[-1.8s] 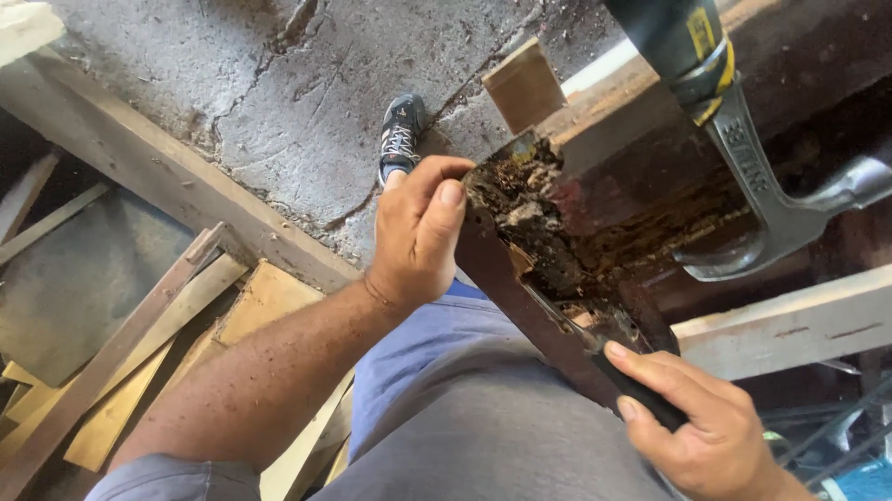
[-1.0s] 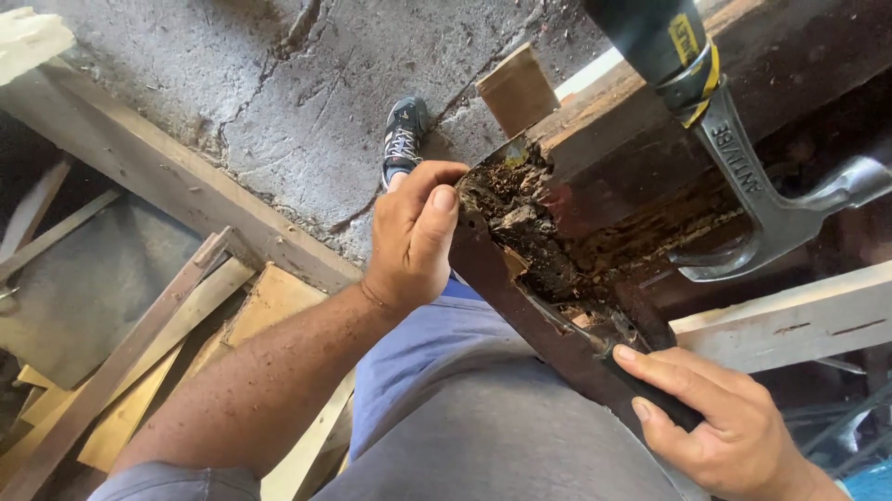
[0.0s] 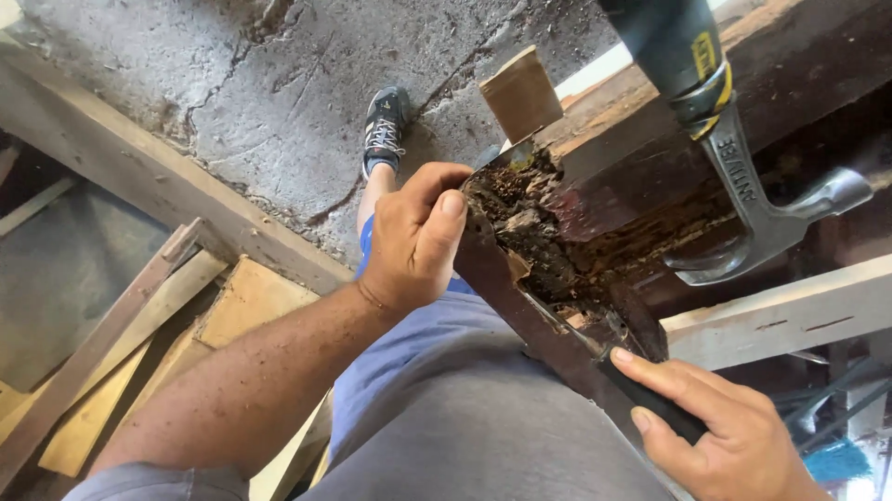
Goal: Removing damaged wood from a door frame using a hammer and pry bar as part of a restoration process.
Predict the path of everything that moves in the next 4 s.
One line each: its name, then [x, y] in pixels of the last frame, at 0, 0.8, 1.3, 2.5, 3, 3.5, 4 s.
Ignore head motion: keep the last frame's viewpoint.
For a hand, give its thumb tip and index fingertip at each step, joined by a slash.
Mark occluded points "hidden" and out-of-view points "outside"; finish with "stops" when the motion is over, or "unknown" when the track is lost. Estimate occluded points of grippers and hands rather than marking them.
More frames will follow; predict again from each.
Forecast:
black-handled chisel: [610, 363] [585, 371] [593, 377] [575, 367] [611, 394] [611, 373] [608, 363]
left hand: [454, 197]/[473, 184] [450, 193]/[468, 176] [453, 198]/[470, 174] [452, 194]/[469, 171] [453, 191]/[467, 166] [457, 187]/[468, 163] [462, 189]/[474, 170]
right hand: [644, 412]/[622, 354] [605, 423]/[593, 357] [615, 424]/[610, 370] [594, 417]/[586, 355] [644, 447]/[622, 380] [631, 415]/[623, 365] [625, 399]/[624, 357]

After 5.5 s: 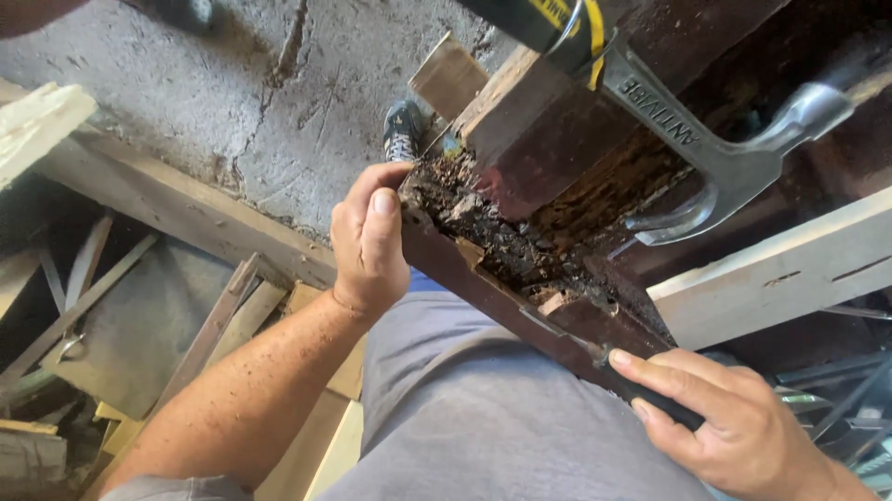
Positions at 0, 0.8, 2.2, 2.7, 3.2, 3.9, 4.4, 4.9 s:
black-handled chisel: [610, 366] [596, 355] [573, 342] [607, 372] [561, 360] [559, 353] [526, 375] [529, 484]
left hand: [386, 196]/[412, 170] [387, 194]/[415, 171] [388, 195]/[413, 171] [389, 198]/[416, 178] [395, 198]/[415, 176] [400, 200]/[420, 176] [398, 200]/[417, 181] [562, 478]/[618, 429]
right hand: [637, 402]/[619, 356] [623, 396]/[607, 348] [601, 390]/[583, 332] [638, 441]/[628, 365] [595, 433]/[586, 344] [593, 431]/[573, 346] [535, 454]/[540, 383] outside/[667, 475]

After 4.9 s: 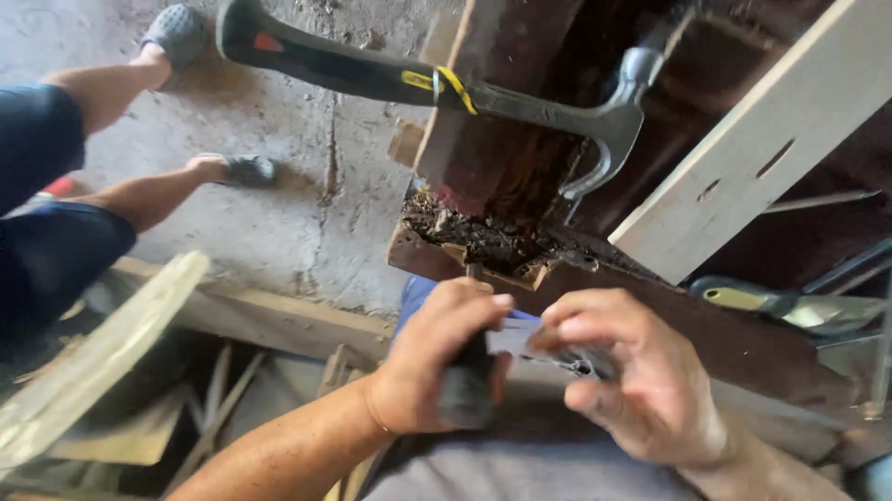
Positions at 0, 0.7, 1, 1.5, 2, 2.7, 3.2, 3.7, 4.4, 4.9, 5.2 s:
black-handled chisel: [468, 355] [495, 310] [510, 297] [528, 305] [483, 293] [528, 273] [505, 299] [564, 223] [522, 252] [521, 272] [510, 316]
left hand: [501, 356]/[508, 300] [519, 312]/[525, 280] [535, 297]/[558, 272] [556, 290]/[586, 277] [509, 298]/[522, 270] [563, 272]/[590, 244] [544, 284]/[555, 271] [588, 258]/[570, 222] [547, 274]/[551, 246] [556, 296]/[550, 269] [539, 340]/[540, 304]
right hand: [581, 393]/[564, 330] [542, 310]/[550, 282] [542, 306]/[553, 272] [542, 300]/[553, 273] [537, 297]/[548, 269] [544, 298]/[558, 271] [542, 293]/[558, 270] [542, 294]/[551, 269] [536, 290]/[547, 272] [536, 304]/[548, 272] [542, 301]/[550, 275]

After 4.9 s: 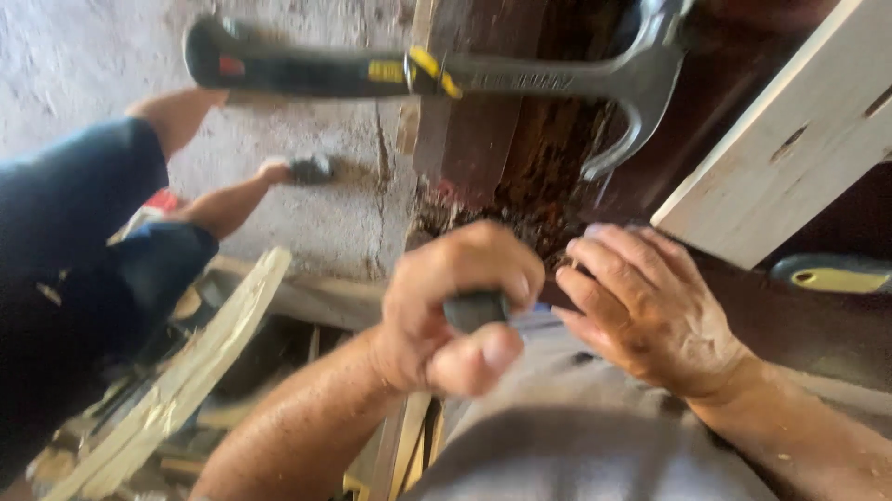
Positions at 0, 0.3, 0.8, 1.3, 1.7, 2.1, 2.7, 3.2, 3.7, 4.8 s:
black-handled chisel: [477, 306] [466, 360] [451, 326] [493, 283] [459, 352] [504, 365] [589, 378] [590, 375] [591, 400] [571, 395]
left hand: [513, 339]/[521, 295] [494, 393]/[509, 338] [459, 363]/[481, 311] [536, 291]/[537, 276] [484, 381]/[497, 338] [533, 403]/[554, 358] [642, 414]/[635, 364] [640, 395]/[638, 365] [643, 427]/[633, 392] [611, 431]/[636, 384]
right hand: [560, 302]/[563, 271] [566, 299]/[566, 273] [562, 288]/[566, 272] [556, 291]/[574, 266] [555, 299]/[569, 268] [562, 289]/[575, 262] [587, 298]/[576, 268] [589, 302]/[581, 273] [584, 312]/[569, 279] [572, 329]/[563, 269]

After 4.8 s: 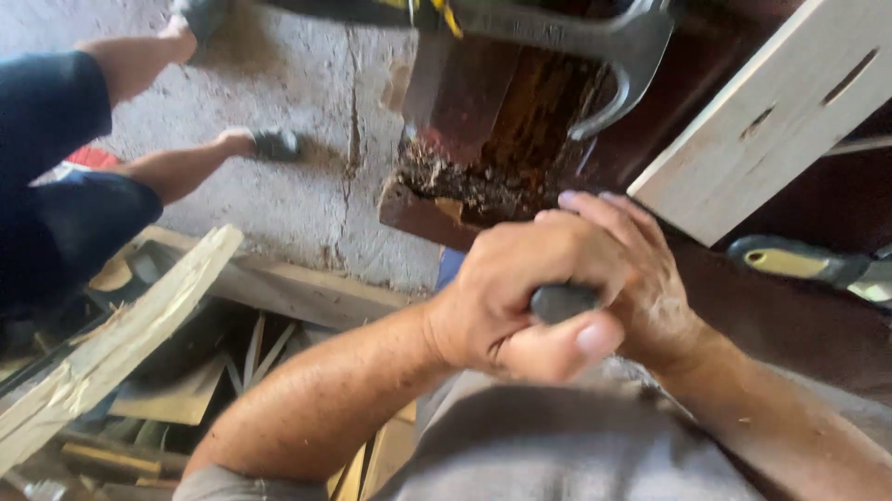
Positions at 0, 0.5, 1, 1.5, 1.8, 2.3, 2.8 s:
black-handled chisel: [562, 301] [514, 375] [256, 433] [220, 389] [240, 380] [233, 372] hidden
left hand: [605, 322]/[623, 296] outside/[595, 487] outside/[312, 430] [230, 407]/[272, 362] [255, 395]/[287, 355] [239, 388]/[282, 353] unknown
right hand: [548, 278]/[544, 221] [515, 296]/[524, 240] [475, 276]/[509, 269] [437, 245]/[434, 208] [461, 226]/[462, 200] [433, 249]/[452, 234] outside/[404, 474]

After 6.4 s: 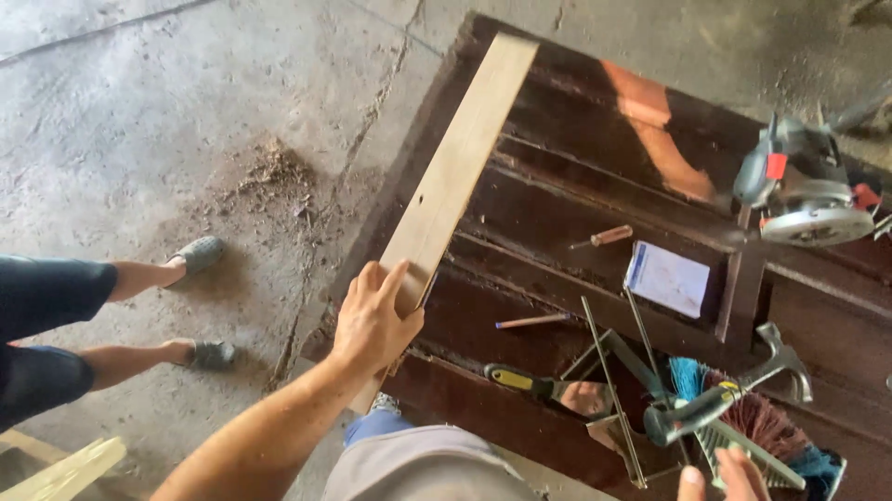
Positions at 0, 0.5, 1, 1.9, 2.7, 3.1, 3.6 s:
pale wooden plank with two slots: [442, 202] [438, 207] [451, 203] [455, 185] [423, 194] [418, 194] [387, 205]
left hand: [416, 315]/[404, 261] [424, 299]/[411, 250] [439, 298]/[421, 252] [437, 286]/[423, 241] [421, 289]/[408, 246] [416, 289]/[404, 248] [258, 302]/[260, 283]
right hand: [694, 467]/[722, 452] [634, 459]/[657, 440] [638, 469]/[655, 449] [620, 464]/[628, 445] [532, 462]/[534, 433] [518, 457]/[517, 427] [433, 433]/[434, 403]

